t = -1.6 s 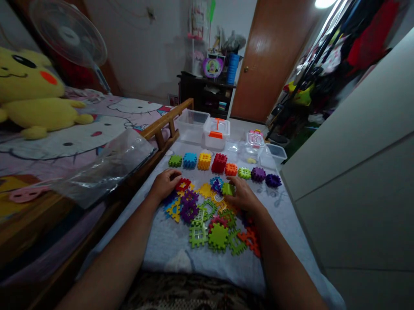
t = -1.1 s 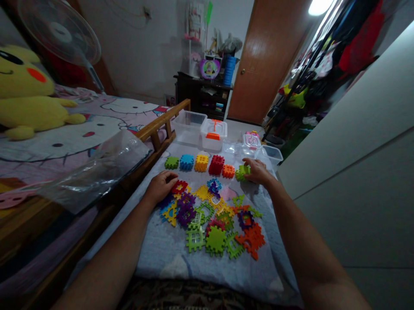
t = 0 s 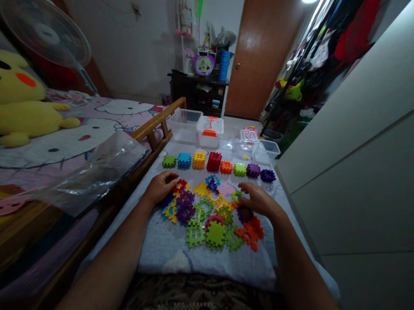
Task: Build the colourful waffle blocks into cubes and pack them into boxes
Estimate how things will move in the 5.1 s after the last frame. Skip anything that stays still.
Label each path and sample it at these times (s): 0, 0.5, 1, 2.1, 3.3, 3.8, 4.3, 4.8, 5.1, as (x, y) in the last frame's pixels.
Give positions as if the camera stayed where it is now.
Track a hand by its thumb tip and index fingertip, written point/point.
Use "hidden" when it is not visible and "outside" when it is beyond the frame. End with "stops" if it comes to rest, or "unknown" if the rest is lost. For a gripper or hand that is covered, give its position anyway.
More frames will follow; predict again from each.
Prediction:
light blue square waffle block: (212, 182) (212, 182) (212, 182) (214, 184) (218, 189) (226, 186) (185, 157) stops
purple triangle waffle block: (212, 186) (213, 185) (231, 186) (231, 187) hidden hidden (230, 188) stops
left hand: (180, 180)/(178, 178) (180, 179)/(178, 177) (180, 181)/(179, 178) (212, 189)/(214, 185) (217, 185)/(223, 183) (225, 199)/(230, 182) (183, 164)/(187, 151) (180, 163)/(190, 154) (182, 165)/(188, 157)
right hand: (240, 198)/(237, 188) (216, 193)/(212, 185) (238, 188)/(231, 184) (239, 187)/(232, 183) (223, 189)/(223, 177) (227, 188)/(226, 179) (231, 185)/(230, 178) stops

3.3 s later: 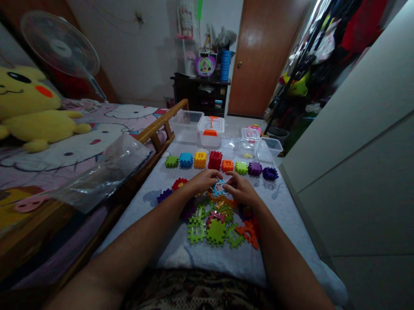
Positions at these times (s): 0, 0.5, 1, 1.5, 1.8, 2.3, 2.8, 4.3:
light blue square waffle block: (219, 187) (226, 184) (186, 157) stops
yellow square frame waffle block: (214, 194) (214, 194) (214, 194) (214, 194) (214, 194) (214, 194) (214, 194) (221, 188)
left hand: (217, 184)/(223, 181) (225, 197)/(231, 181) (184, 163)/(188, 151) (182, 163)/(192, 153) (184, 164)/(190, 157) (186, 162)/(191, 146) (188, 240)/(192, 197) (203, 193)/(199, 188)
right hand: (223, 187)/(223, 175) (227, 186)/(227, 177) (231, 183)/(230, 176) (231, 184)/(230, 179) (232, 185)/(230, 179) (232, 184)/(230, 178) (236, 182)/(234, 177) (226, 185)/(224, 185)

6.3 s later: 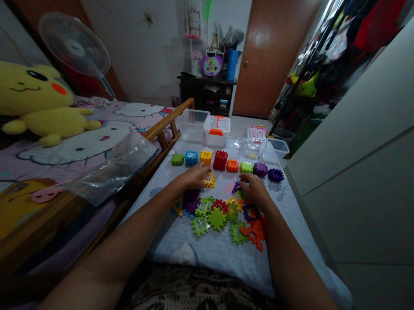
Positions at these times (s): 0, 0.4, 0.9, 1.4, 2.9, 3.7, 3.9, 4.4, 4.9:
yellow square frame waffle block: (209, 181) (212, 181) (211, 178) (207, 154) stops
red square waffle block: (186, 181) (186, 181) (186, 181) (186, 181) (187, 179) (218, 191) (219, 193) (219, 191) (227, 183)
left hand: (204, 185)/(212, 173) (209, 188)/(212, 179) (209, 185)/(211, 175) (203, 159)/(207, 151) (188, 181)/(188, 175) (219, 196)/(224, 187) (210, 188)/(212, 183) (186, 178)/(187, 179) (198, 191)/(200, 185)
right hand: (241, 183)/(238, 178) (241, 183)/(239, 179) (241, 184)/(239, 178) (242, 184)/(239, 178) (241, 184)/(239, 180) (240, 185)/(237, 180) (238, 185)/(235, 181) (220, 202)/(219, 187) (227, 189)/(226, 181)

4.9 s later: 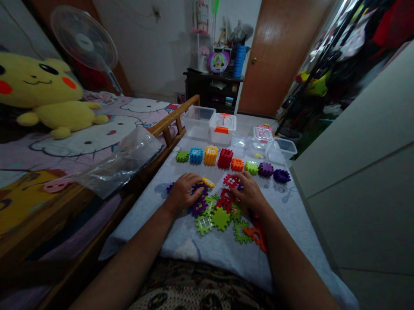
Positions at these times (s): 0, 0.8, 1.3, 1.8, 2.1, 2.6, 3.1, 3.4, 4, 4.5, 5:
red square waffle block: (232, 182) (225, 186) (227, 186) (227, 183) (226, 184) (225, 185) (230, 151) (228, 150) stops
olive green square waffle block: (236, 212) (236, 212) (236, 212) (236, 212) (236, 212) (236, 212) (236, 212) (236, 212) (236, 212) (236, 204) (237, 196)
solid lime green waffle block: (221, 218) (221, 218) (221, 218) (221, 218) (221, 218) (221, 218) (221, 218) (221, 218) (221, 218) (221, 218) (223, 206)
left hand: (203, 188)/(204, 183) (193, 178)/(194, 176) (185, 177)/(188, 175) (185, 177)/(186, 176) (185, 176)/(186, 176) (185, 177)/(187, 176) (184, 177)/(186, 177) (183, 177)/(186, 177) (184, 177)/(187, 176) (221, 236)/(225, 204) (222, 214)/(223, 197)
right hand: (232, 188)/(230, 179) (229, 194)/(227, 186) (238, 194)/(235, 184) (225, 189)/(227, 180) (224, 191)/(227, 180) (225, 190)/(226, 177) (231, 156)/(230, 143) (229, 156)/(227, 143) (238, 163)/(236, 151) (239, 227)/(233, 196) (234, 212)/(231, 192)

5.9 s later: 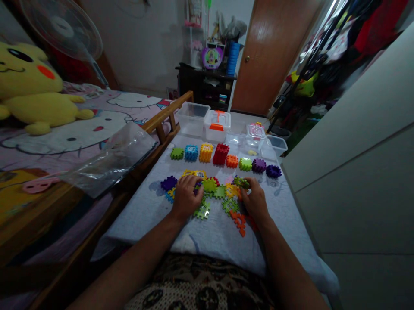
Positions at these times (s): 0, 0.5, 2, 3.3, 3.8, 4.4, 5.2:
olive green square waffle block: (241, 183) (234, 193) (232, 192) (231, 192) (230, 192) (230, 190) (222, 191)
left hand: (201, 187)/(203, 183) (199, 186)/(202, 184) (184, 178)/(183, 178) (184, 180)/(183, 178) (184, 180)/(183, 178) (202, 187)/(203, 176) (218, 200)/(222, 185)
right hand: (243, 189)/(241, 183) (240, 203)/(231, 190) (237, 185)/(237, 184) (228, 201)/(233, 185) (231, 200)/(233, 186) (233, 198)/(233, 186) (228, 199)/(227, 181)

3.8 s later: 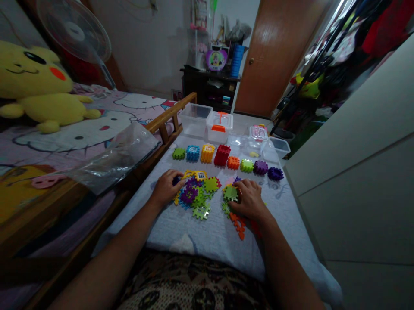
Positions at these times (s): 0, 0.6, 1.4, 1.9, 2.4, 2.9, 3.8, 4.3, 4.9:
olive green square waffle block: (230, 193) (231, 191) (222, 192) (174, 149) (178, 151) stops
yellow triangle waffle block: hidden hidden (233, 192) (237, 190) (237, 187) (237, 187) (237, 190) (238, 184) (238, 188)
left hand: (185, 180)/(184, 178) (202, 187)/(204, 176) (217, 201)/(222, 186) (171, 156)/(173, 146) (174, 156)/(178, 149) (176, 158)/(181, 150) (188, 192)/(187, 178) (189, 189)/(190, 180) (199, 182)/(200, 171)
right hand: (231, 201)/(233, 188) (233, 200)/(234, 188) (228, 201)/(228, 182) (233, 191)/(233, 178) (234, 191)/(234, 178) (234, 191)/(234, 178) (238, 195)/(238, 183) (243, 182)/(244, 191) (237, 192)/(238, 179)

